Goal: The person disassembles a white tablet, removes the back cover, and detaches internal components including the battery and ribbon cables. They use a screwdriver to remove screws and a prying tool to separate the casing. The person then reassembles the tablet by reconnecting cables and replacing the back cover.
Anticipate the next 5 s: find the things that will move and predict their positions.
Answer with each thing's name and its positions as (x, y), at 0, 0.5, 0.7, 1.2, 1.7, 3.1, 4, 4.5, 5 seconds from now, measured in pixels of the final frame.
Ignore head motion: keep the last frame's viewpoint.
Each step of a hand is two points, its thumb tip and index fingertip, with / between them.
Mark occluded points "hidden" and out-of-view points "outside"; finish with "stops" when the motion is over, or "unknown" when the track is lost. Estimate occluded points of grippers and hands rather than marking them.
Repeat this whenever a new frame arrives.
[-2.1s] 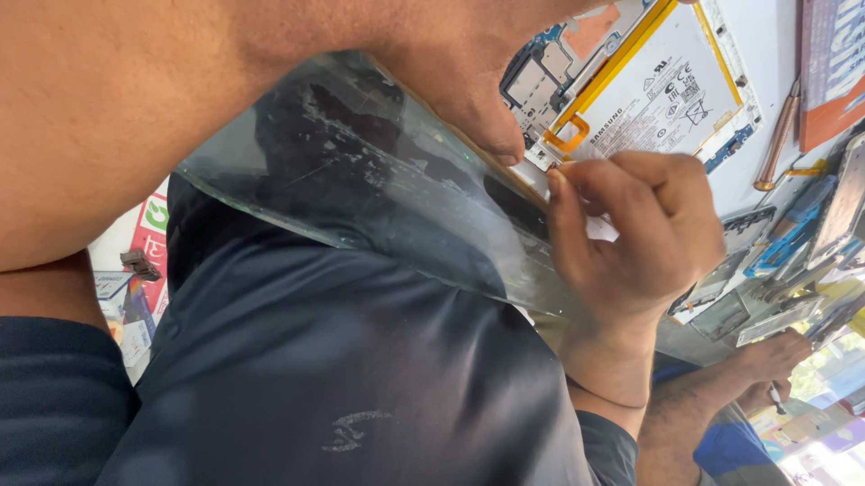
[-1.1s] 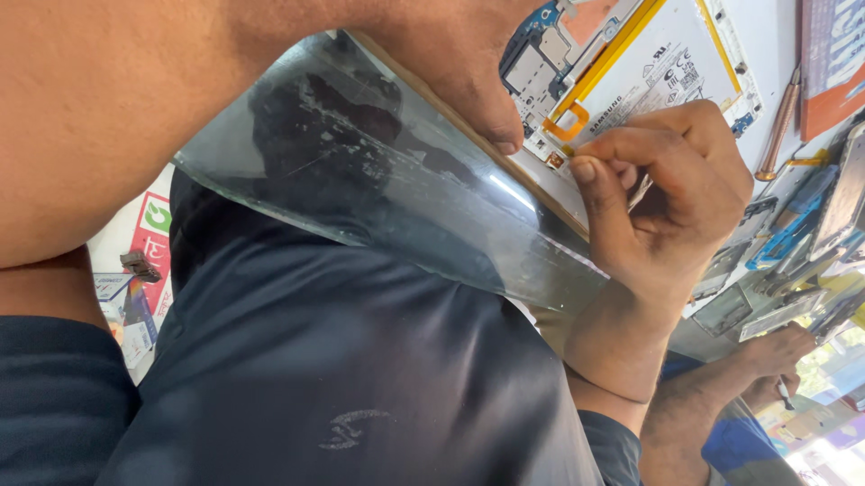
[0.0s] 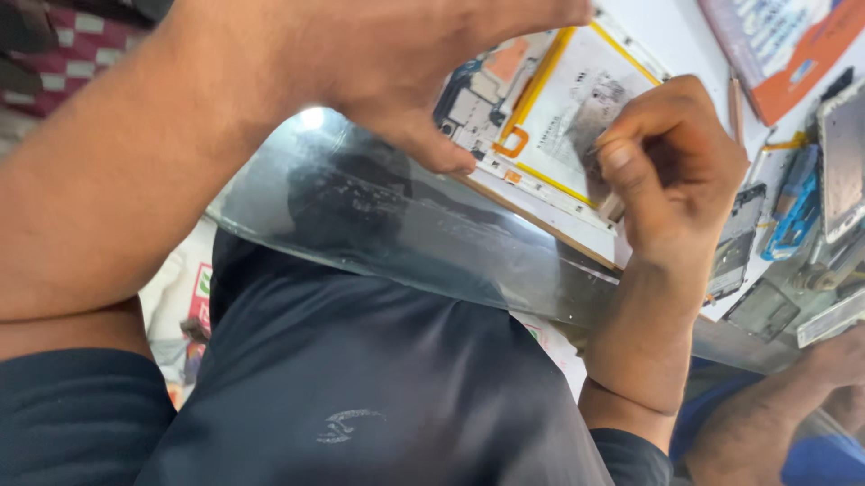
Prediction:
white tablet: (561, 115) (624, 89) (629, 91) (642, 97) (608, 83) (681, 66) outside outside outside
white Samsung battery with yellow edges: (581, 115) (581, 115) (581, 115) (581, 115) (581, 115) (631, 78) (726, 19) (627, 34) (624, 16)
small thin metal prying blade: (593, 150) (743, 119) hidden hidden hidden hidden hidden hidden hidden
left hand: (460, 157)/(562, 3) (486, 152)/outside (483, 151)/outside (490, 152)/(657, 7) (486, 156)/outside (625, 14)/outside outside outside outside
right hand: (604, 142)/(609, 140) (786, 108)/(787, 110) (815, 90)/(848, 88) (762, 83)/(763, 72) (749, 80)/(756, 75) (821, 99)/(780, 93) (681, 268)/(748, 234) (571, 105)/(699, 11) (562, 89)/outside

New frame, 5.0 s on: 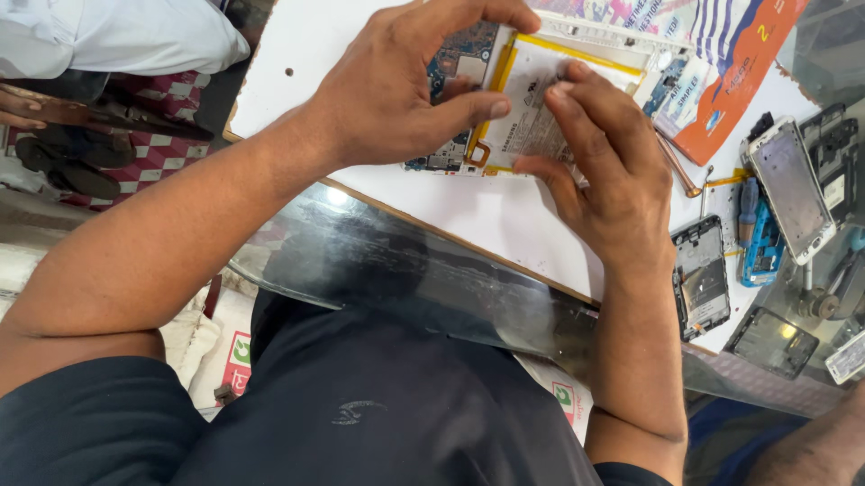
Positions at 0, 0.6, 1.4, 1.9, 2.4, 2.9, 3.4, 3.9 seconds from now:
white tablet: (541, 101) (544, 100) (562, 122) (543, 90) (525, 174) (504, 238) (502, 223) (497, 223)
white Samsung battery with yellow edges: (547, 111) (552, 105) (562, 138) hidden hidden hidden hidden hidden
small thin metal prying blade: hidden hidden hidden (571, 174) (588, 180) (603, 186) (588, 166) (575, 162)
left hand: (488, 94)/(513, 33) (490, 96)/outside (505, 126)/outside (506, 100)/(519, 32) (491, 168)/(517, 50) (529, 253)/(605, 126) (518, 237)/(605, 117) (520, 235)/(590, 104)
right hand: (509, 165)/(551, 94) (543, 162)/(615, 85) (618, 139)/(668, 80) (576, 163)/(590, 158) (671, 157)/(685, 151) (607, 185)/(624, 183) (593, 162)/(616, 161) (571, 159)/(597, 160)

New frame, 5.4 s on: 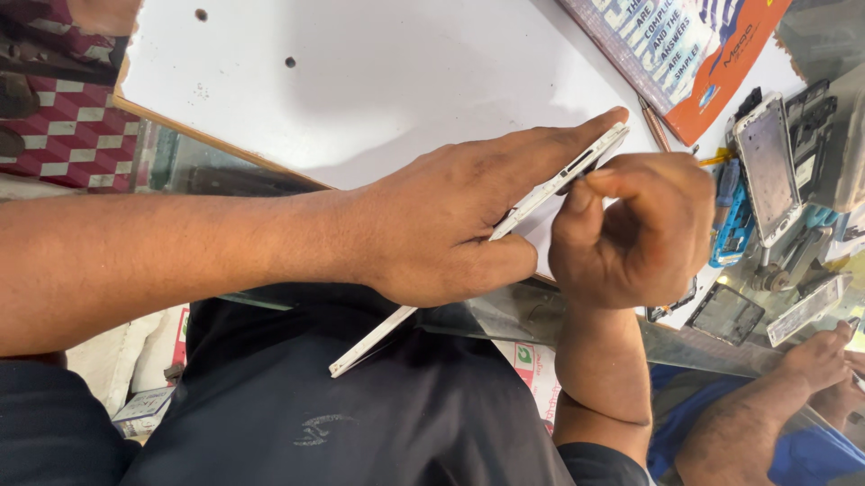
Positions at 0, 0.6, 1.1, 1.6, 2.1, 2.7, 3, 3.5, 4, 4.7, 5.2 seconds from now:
white tablet: (489, 240) (488, 240) (488, 238) (489, 240) (490, 241) (475, 252) (456, 251) (456, 247) (450, 246) stops
small thin metal prying blade: (582, 177) (558, 190) (567, 182) (558, 191) (543, 205) (533, 202) (512, 200) (499, 206) (479, 223) (471, 221) (494, 201)
left hand: (518, 252)/(608, 111) (517, 250)/(608, 108) (517, 250)/(605, 111) (519, 250)/(604, 111) (518, 252)/(609, 113) (506, 170)/(590, 129) (506, 131)/(598, 128) (497, 126)/(591, 125) (496, 140)/(592, 125) (484, 125)/(577, 114) (510, 120)/(573, 129)
right hand: (572, 177)/(604, 175) (560, 184)/(588, 183) (562, 179)/(589, 180) (559, 181)/(589, 180) (551, 191)/(580, 188) (533, 192)/(563, 191) (509, 193)/(533, 192) (507, 191)/(529, 194) (489, 204)/(515, 203) (474, 204)/(495, 203) (495, 194)/(513, 196)

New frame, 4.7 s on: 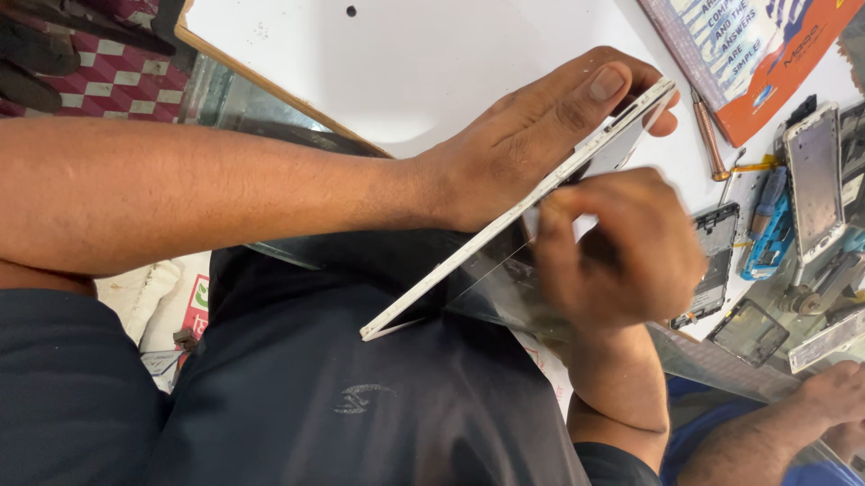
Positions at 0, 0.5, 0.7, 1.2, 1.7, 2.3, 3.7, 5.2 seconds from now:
white tablet: (516, 220) (518, 219) (518, 214) (520, 212) (522, 205) (529, 206) (520, 204) (703, 195)
small thin metal prying blade: (539, 201) (564, 183) (562, 183) (558, 184) hidden hidden hidden hidden
left hand: (597, 91)/(665, 101) (616, 92)/(660, 114) (607, 99)/(655, 117) (623, 81)/(662, 105) (615, 75)/(661, 94) (628, 73)/(670, 103) (617, 77)/(657, 112) (655, 252)/(685, 174)
right hand: (543, 184)/(568, 184) (565, 176)/(586, 179) (545, 192)/(567, 196) (539, 191)/(558, 195) (474, 248)/(492, 251) (463, 257)/(474, 263) (477, 243)/(494, 254) outside/(863, 151)

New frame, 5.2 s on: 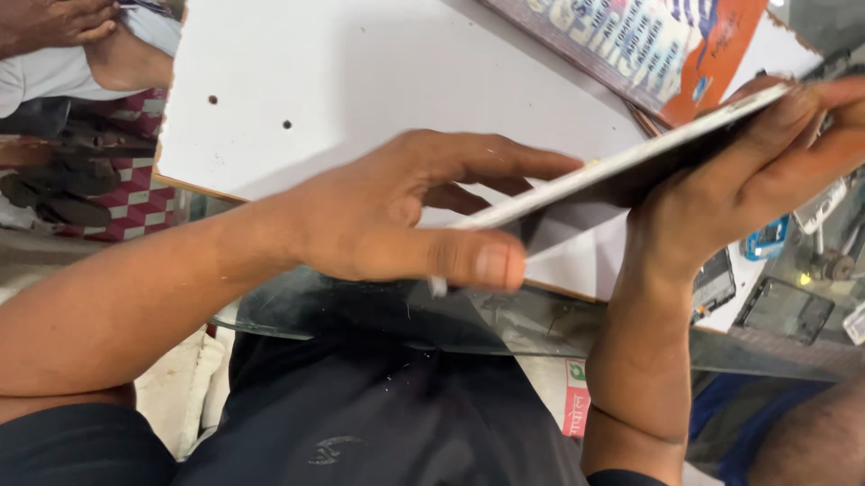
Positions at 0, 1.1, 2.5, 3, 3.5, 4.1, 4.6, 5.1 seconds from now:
white tablet: (608, 182) (589, 120) (598, 122) (603, 110) (558, 169) (568, 171) (561, 164) (531, 163)
white Samsung battery with yellow edges: hidden hidden hidden hidden (599, 156) (591, 171) (577, 162) (547, 163)
small thin metal prying blade: hidden hidden hidden hidden (828, 113) (793, 114) (722, 112) (653, 109)
left hand: (522, 248)/(570, 169) (453, 133)/(456, 83) (500, 152)/(512, 98) (512, 136)/(532, 100) (518, 189)/(558, 202) (521, 189)/(535, 214) (525, 180)/(532, 192) (468, 178)/(513, 182)
right hand: (798, 106)/(779, 105) (762, 110)/(778, 100) (830, 111)/(819, 107) (834, 102)/(812, 97) (812, 116)/(794, 114) (802, 114)/(777, 110) (756, 121)/(760, 108) (663, 101)/(673, 100)

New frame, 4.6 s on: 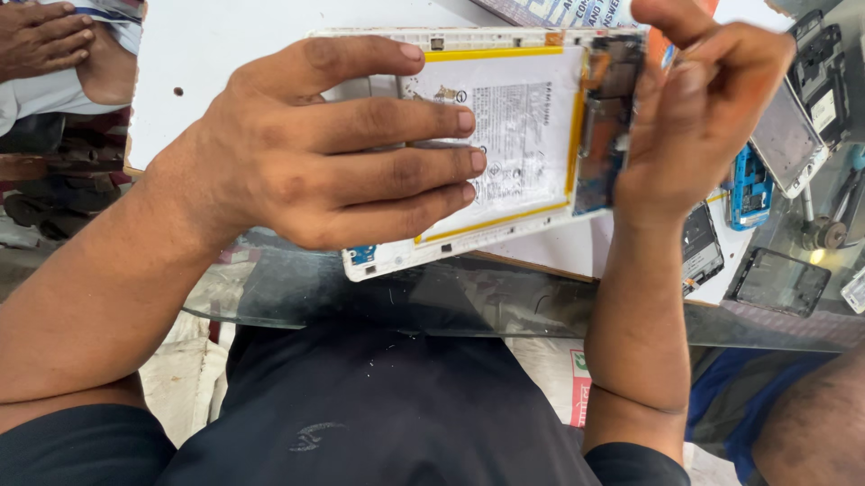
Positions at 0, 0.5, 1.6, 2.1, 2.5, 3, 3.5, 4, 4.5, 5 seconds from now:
white tablet: (480, 146) (464, 149) (471, 148) (475, 143) (477, 144) (467, 145) (457, 142) (465, 142) (527, 122) (528, 167)
white Samsung battery with yellow edges: (493, 142) (478, 147) (483, 150) (483, 150) (483, 150) (483, 150) (483, 150) (483, 150) (521, 97) (539, 122)
small thin metal prying blade: (659, 67) (586, 76) hidden (614, 75) (629, 69) (620, 68) (611, 66) (603, 64) hidden hidden
left hand: (447, 167)/(456, 178) (407, 173)/(447, 171) (430, 240)/(454, 121) (430, 238)/(450, 124) (437, 227)/(452, 119) (428, 217)/(461, 122) (432, 247)/(517, 128) (385, 226)/(503, 129) (439, 162)/(551, 70) (491, 198)/(550, 142)
right hand: (686, 71)/(693, 57) (593, 66)/(605, 63) (585, 80)/(598, 76) (622, 73)/(630, 71) (635, 71)/(646, 72) (580, 84)/(591, 83) (558, 83)/(569, 75) (612, 53)/(625, 53) (761, 43)/(748, 34) (795, 15)/outside

